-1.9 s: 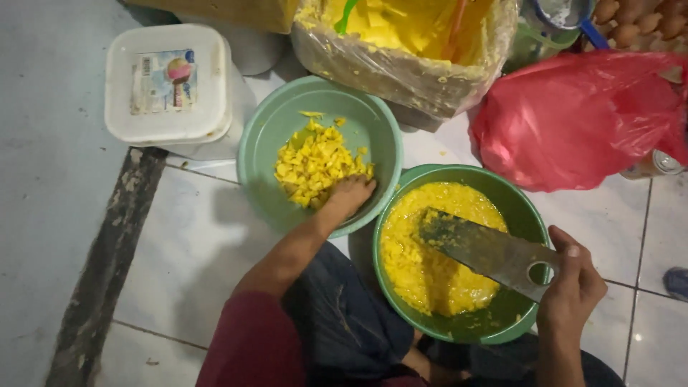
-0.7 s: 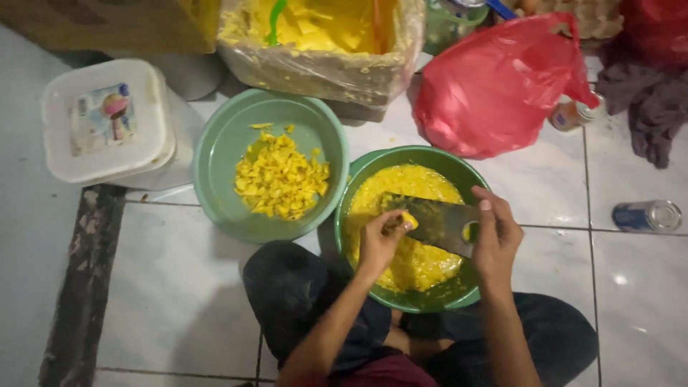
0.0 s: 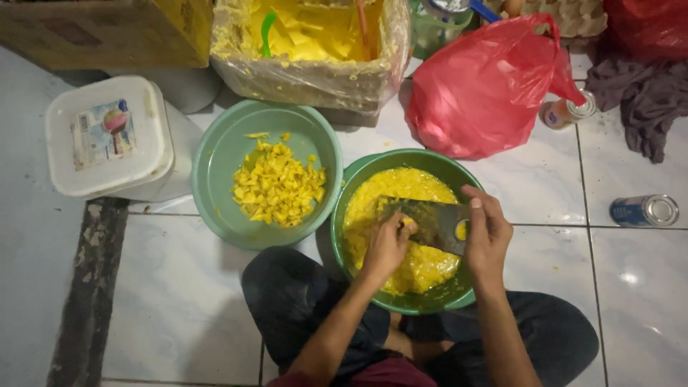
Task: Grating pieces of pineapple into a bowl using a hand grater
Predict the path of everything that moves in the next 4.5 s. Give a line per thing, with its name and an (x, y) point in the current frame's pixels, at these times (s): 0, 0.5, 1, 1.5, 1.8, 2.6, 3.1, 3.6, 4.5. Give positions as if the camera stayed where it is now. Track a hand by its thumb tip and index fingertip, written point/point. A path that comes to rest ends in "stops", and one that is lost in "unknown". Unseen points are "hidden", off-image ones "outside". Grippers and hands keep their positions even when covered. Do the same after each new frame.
yellow pineapple chunk: (409, 224) (407, 224) (403, 216) (409, 220) (407, 221) (394, 210) (400, 223) (402, 228) (386, 214)
left hand: (413, 226)/(412, 225) (400, 220)/(403, 221) (408, 217)/(405, 219) (413, 221)/(410, 222) (412, 226)/(408, 223) (391, 211)/(392, 218) (396, 225)/(401, 226) (398, 232)/(403, 231) (379, 208)/(383, 221)
right hand: (475, 202)/(462, 190) (477, 202)/(461, 190) (477, 201)/(461, 191) (480, 201)/(462, 191) (480, 201)/(463, 190) (484, 200)/(465, 188) (483, 199)/(464, 187) (480, 199)/(463, 186) (489, 192)/(472, 177)

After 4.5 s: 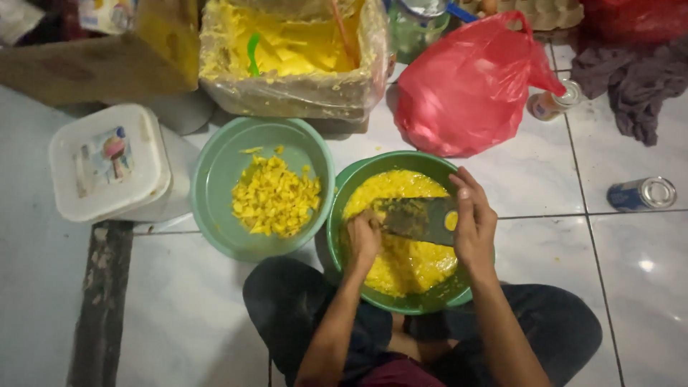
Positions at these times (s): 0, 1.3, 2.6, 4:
yellow pineapple chunk: (377, 218) (387, 218) (394, 214) (403, 220)
left hand: (370, 213)/(375, 225) (387, 212)/(386, 224) (391, 216)/(394, 218) (403, 221)/(408, 224)

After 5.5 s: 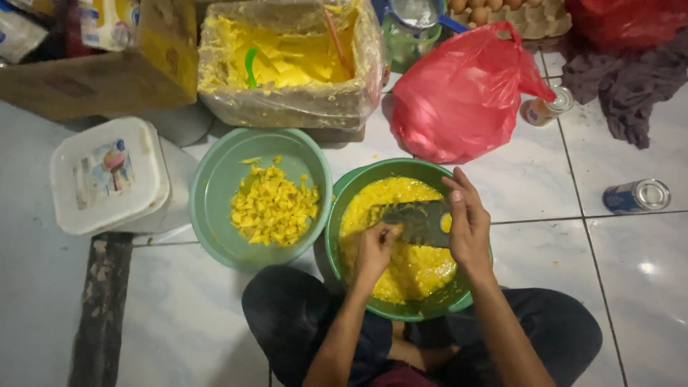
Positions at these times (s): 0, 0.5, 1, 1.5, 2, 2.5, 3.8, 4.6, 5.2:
yellow pineapple chunk: (396, 228) (394, 225) (384, 222) (399, 222) (378, 226) (394, 221) (380, 226) (383, 225) (386, 225)
left hand: (392, 229)/(398, 233) (393, 226)/(394, 226) (376, 218)/(381, 223) (398, 224)/(399, 226) (371, 227)/(374, 230) (395, 221)/(396, 227) (374, 224)/(379, 228) (381, 228)/(381, 220) (384, 227)/(385, 223)

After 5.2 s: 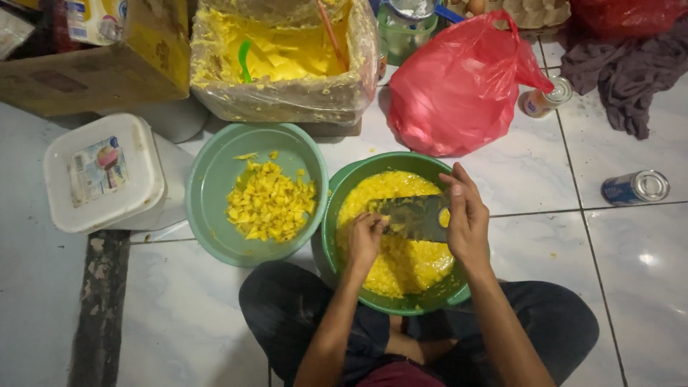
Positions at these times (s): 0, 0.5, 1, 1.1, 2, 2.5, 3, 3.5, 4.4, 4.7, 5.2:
yellow pineapple chunk: (385, 220) (394, 212) (388, 215) (390, 216) (389, 221) (411, 220) (394, 224) (390, 220) (390, 227) stops
left hand: (382, 222)/(383, 218) (387, 212)/(390, 211) (386, 217)/(392, 214) (388, 215)/(395, 213) (390, 221)/(395, 219) (405, 220)/(409, 218) (397, 224)/(402, 222) (393, 223)/(397, 218) (389, 240)/(388, 224) (390, 242)/(392, 225) (383, 230)/(384, 220)

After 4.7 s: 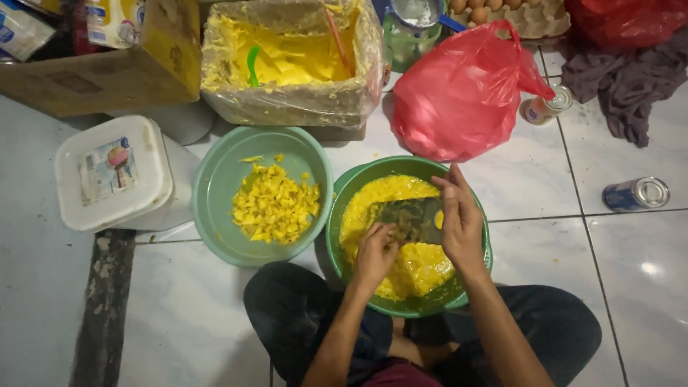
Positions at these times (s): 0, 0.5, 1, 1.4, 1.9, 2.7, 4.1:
yellow pineapple chunk: (391, 232) (389, 228) (391, 224) (393, 226) (388, 222) (388, 224) (382, 216)
left hand: (392, 244)/(394, 227) (386, 232)/(387, 223) (390, 224)/(393, 223) (395, 223)/(399, 224) (389, 224)/(394, 222) (391, 225)/(397, 223) (382, 217)/(383, 213)

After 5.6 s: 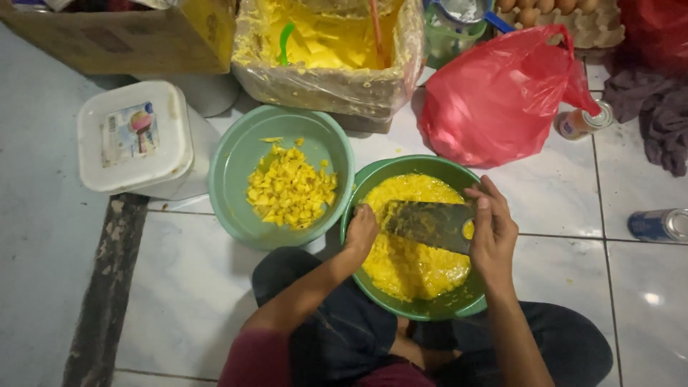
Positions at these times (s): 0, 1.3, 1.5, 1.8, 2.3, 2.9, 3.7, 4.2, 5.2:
left hand: (365, 220)/(360, 221) (367, 210)/(371, 205) (369, 218)/(373, 213) (373, 231)/(371, 236) (376, 225)/(374, 232) (382, 228)/(386, 224) (381, 210)/(382, 204) (403, 252)/(401, 246) (394, 231)/(394, 230)
right hand: (486, 198)/(466, 188) (480, 194)/(467, 184) (481, 193)/(467, 185) (476, 194)/(463, 186) (476, 194)/(464, 184) (470, 194)/(464, 186) (475, 199)/(475, 187) (489, 192)/(495, 183) (484, 194)/(487, 185)

